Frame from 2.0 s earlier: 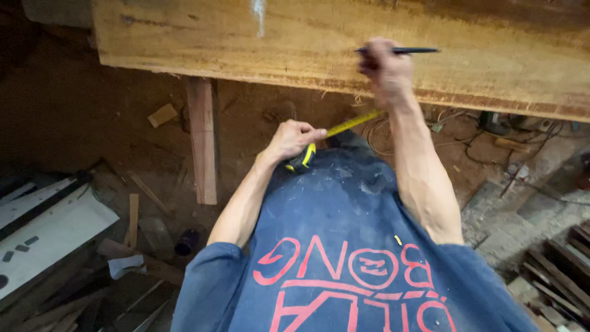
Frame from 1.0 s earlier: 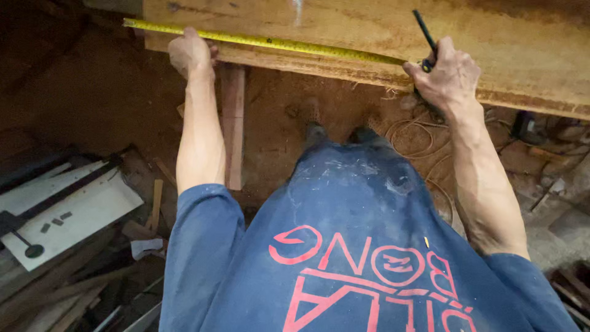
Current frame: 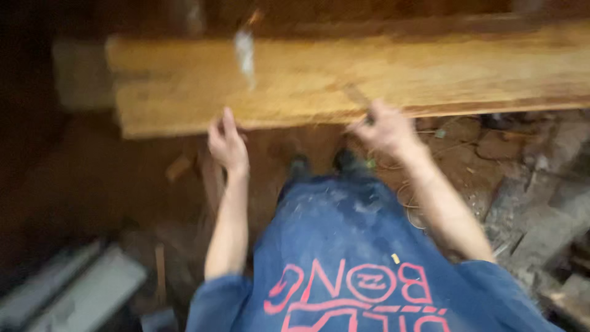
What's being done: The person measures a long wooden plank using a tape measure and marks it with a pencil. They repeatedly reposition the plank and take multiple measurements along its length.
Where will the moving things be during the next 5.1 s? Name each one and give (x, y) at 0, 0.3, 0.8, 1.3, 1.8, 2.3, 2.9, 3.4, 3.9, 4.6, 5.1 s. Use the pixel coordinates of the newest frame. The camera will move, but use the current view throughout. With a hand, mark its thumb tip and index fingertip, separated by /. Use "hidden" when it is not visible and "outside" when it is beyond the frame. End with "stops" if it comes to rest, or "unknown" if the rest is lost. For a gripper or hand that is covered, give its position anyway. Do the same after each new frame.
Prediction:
yellow and black tape measure: (371, 120) (348, 171) (439, 181) (505, 214) outside outside outside outside outside outside outside
dark pencil: (358, 98) (409, 127) (486, 171) (545, 224) outside outside outside outside outside outside outside
left hand: (226, 116)/(228, 120) (320, 120)/(323, 123) (440, 171)/(450, 154) (525, 206)/(515, 210) outside outside outside outside outside outside outside
right hand: (350, 125)/(365, 105) (338, 155)/(352, 158) (471, 164)/(454, 172) (535, 212)/(523, 216) outside outside outside outside outside outside outside

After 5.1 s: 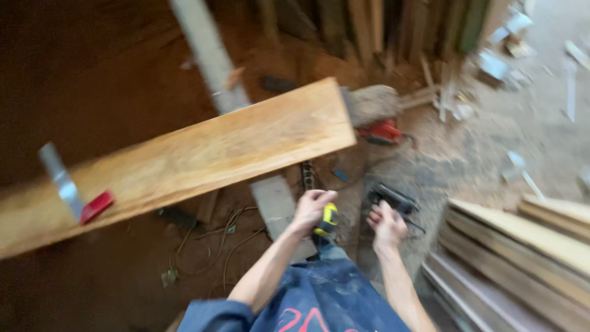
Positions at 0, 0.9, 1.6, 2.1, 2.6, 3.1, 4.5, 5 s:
yellow and black tape measure: (326, 219) (284, 262) (359, 206) (291, 244) (182, 279) (106, 224) (66, 198) (182, 248)
dark pencil: (318, 178) (273, 223) (387, 143) (310, 174) (188, 235) (85, 226) (71, 221) (219, 217)
steel try square with red handle: (72, 198) (72, 198) (72, 198) (72, 198) (72, 198) (72, 196) (31, 174) hidden
left hand: (334, 194)/(332, 197) (291, 235)/(287, 227) (368, 181)/(358, 188) (272, 223)/(277, 224) (154, 270)/(170, 268) (85, 215)/(93, 216) (55, 179)/(63, 181) (188, 228)/(195, 230)
right hand: (385, 205)/(383, 208) (290, 255)/(286, 241) (393, 144)/(405, 146) (303, 194)/(312, 195) (188, 255)/(196, 256) (124, 209)/(118, 199) (75, 195)/(90, 201) (212, 221)/(216, 226)

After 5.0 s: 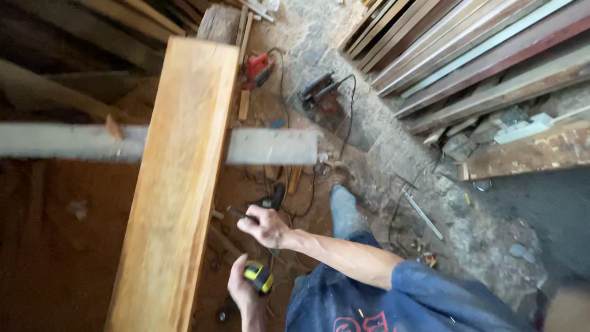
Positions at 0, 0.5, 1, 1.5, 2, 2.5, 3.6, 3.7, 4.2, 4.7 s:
yellow and black tape measure: (258, 277) (350, 87) outside outside outside outside outside outside outside outside
dark pencil: (243, 216) (401, 56) outside outside outside outside outside outside outside outside
left hand: (241, 261)/(248, 257) (340, 69)/(347, 72) outside outside outside outside outside outside outside outside
right hand: (243, 222)/(251, 224) (391, 62)/(390, 71) outside/(361, 5) outside outside outside outside outside outside outside

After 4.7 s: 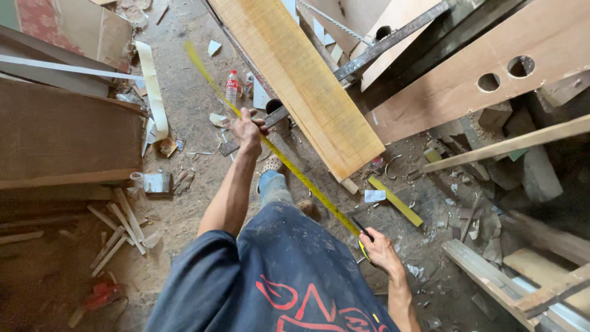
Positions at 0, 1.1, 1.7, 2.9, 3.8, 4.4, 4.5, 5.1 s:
yellow and black tape measure: (366, 248) (281, 100) (307, 133) (380, 191) (301, 209) (206, 259) (170, 285) outside
dark pencil: (362, 230) hidden (303, 110) (373, 178) (291, 186) (179, 249) (138, 281) outside
left hand: (242, 108)/(255, 111) (240, 32)/(250, 43) (254, 47)/(260, 55) (261, 191)/(259, 194) (236, 240)/(239, 241) (170, 296)/(176, 290) (144, 292)/(149, 285) outside
right hand: (363, 236)/(364, 236) (330, 146)/(333, 153) (302, 115)/(304, 123) (374, 185)/(378, 187) (291, 197)/(290, 200) (189, 255)/(197, 260) (147, 284)/(155, 287) outside/(61, 328)

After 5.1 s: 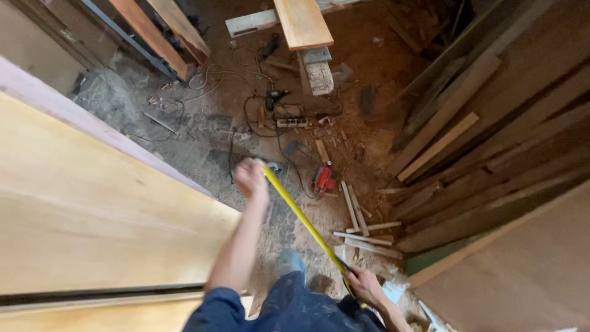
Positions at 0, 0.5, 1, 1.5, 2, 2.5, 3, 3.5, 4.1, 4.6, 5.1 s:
yellow and black tape measure: (355, 290) (321, 181) (313, 122) (325, 111) (304, 83) (277, 57) (284, 51) (296, 61) (307, 67) stops
dark pencil: (345, 265) (319, 158) (314, 106) (323, 104) (303, 66) (282, 46) (284, 32) (293, 52) (306, 61) stops
left hand: (259, 161)/(256, 164) (306, 135)/(310, 146) (302, 65)/(304, 74) (289, 22)/(291, 28) (285, 21)/(287, 29) outside/(271, 4) (279, 15)/(281, 21) (278, 11)/(279, 15) (274, 20)/(274, 24) (273, 26)/(273, 29) (274, 27)/(274, 30)
right hand: (347, 273)/(347, 274) (318, 163)/(318, 171) (312, 109)/(310, 116) (322, 104)/(322, 110) (301, 65)/(306, 70) (280, 46)/(283, 53) (282, 31)/(283, 40) (290, 53)/(294, 56) (305, 63)/(309, 66) stops

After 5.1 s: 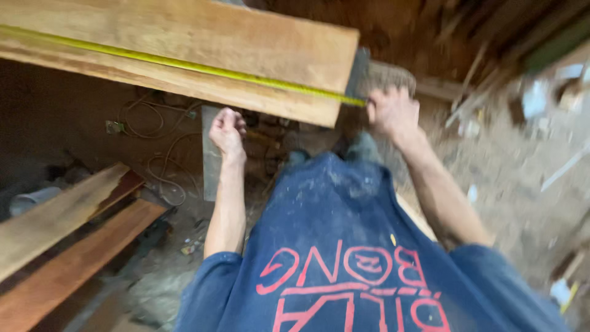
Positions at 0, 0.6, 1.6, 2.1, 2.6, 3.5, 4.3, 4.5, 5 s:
yellow and black tape measure: (376, 106) (354, 120) (234, 228) (178, 260) (87, 216) (65, 111) (102, 79) (107, 66) (108, 62)
dark pencil: (360, 98) (324, 100) (199, 212) (125, 208) (103, 150) (199, 108) (231, 97) (194, 99) (158, 90)
left hand: (229, 110)/(232, 110) (264, 140)/(266, 136) (206, 229)/(216, 217) (163, 247)/(171, 239) (89, 191)/(97, 195) (79, 96)/(83, 99) (104, 60)/(106, 69) (112, 61)/(103, 67) (113, 53)/(96, 66)
right hand: (368, 107)/(372, 99) (332, 112)/(335, 108) (209, 222)/(210, 224) (124, 218)/(139, 221) (92, 156)/(96, 159) (188, 103)/(181, 110) (219, 94)/(217, 96) (198, 93)/(186, 95) (139, 78)/(143, 75)

